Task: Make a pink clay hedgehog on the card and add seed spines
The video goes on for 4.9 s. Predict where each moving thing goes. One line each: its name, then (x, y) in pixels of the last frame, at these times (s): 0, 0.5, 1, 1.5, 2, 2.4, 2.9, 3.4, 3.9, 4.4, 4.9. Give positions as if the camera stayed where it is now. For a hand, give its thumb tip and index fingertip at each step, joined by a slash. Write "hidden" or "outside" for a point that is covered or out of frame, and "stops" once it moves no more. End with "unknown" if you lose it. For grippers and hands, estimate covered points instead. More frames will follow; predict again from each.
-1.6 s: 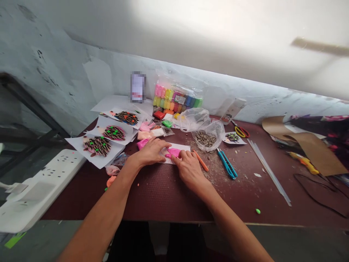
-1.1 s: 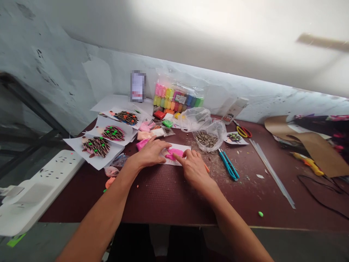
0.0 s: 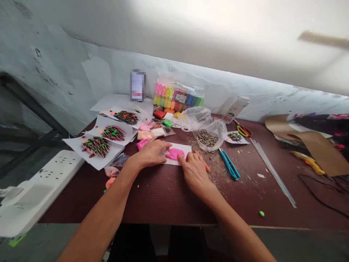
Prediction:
right hand: (184, 162)/(179, 156) (186, 161)/(183, 160) (179, 161)/(169, 153) (177, 160)/(166, 152) (176, 162)/(166, 154) (174, 162)/(166, 157) (177, 160)/(170, 155) (179, 158)/(170, 153) (178, 158)/(169, 152) (176, 161)/(166, 155) (175, 162)/(166, 156)

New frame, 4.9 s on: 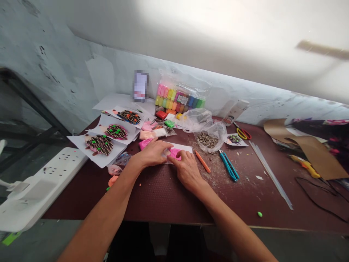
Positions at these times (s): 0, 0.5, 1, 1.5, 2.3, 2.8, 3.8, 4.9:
right hand: (176, 162)/(167, 156) (175, 163)/(167, 157) (178, 161)/(169, 156) (178, 160)/(169, 153) (176, 163)/(166, 157) (177, 163)/(168, 159) (179, 162)/(169, 156) (186, 166)/(175, 158)

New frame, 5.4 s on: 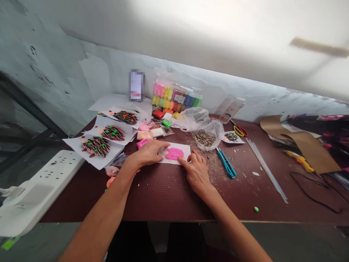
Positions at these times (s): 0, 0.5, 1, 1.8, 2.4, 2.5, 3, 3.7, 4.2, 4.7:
right hand: (186, 164)/(178, 158) (178, 164)/(167, 157) (175, 163)/(166, 157) (176, 164)/(166, 159) (178, 163)/(167, 154) (178, 163)/(167, 155) (180, 164)/(171, 156) (181, 162)/(175, 154) (185, 163)/(180, 156) (185, 163)/(177, 153)

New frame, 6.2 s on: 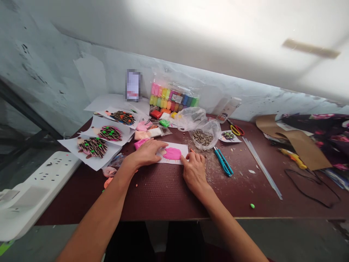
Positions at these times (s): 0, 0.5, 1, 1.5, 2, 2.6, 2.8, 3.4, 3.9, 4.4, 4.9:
right hand: (185, 162)/(180, 157) (184, 162)/(179, 158) (181, 162)/(172, 156) (172, 161)/(165, 157) (171, 161)/(164, 157) (173, 159)/(165, 154) (171, 161)/(163, 156) (175, 159)/(166, 154) (174, 159)/(164, 154) stops

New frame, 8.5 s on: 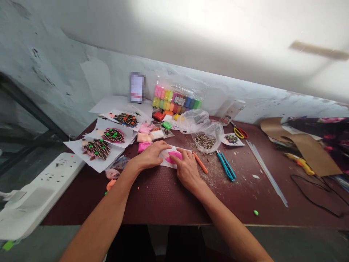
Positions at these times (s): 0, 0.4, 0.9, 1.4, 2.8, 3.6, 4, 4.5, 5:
left hand: (160, 157)/(173, 149) (160, 153)/(169, 149) (161, 153)/(169, 149) (163, 153)/(170, 151) (161, 154)/(170, 150) (161, 154)/(169, 149) (160, 154)/(169, 149) (160, 150)/(171, 148) (160, 146)/(169, 146)

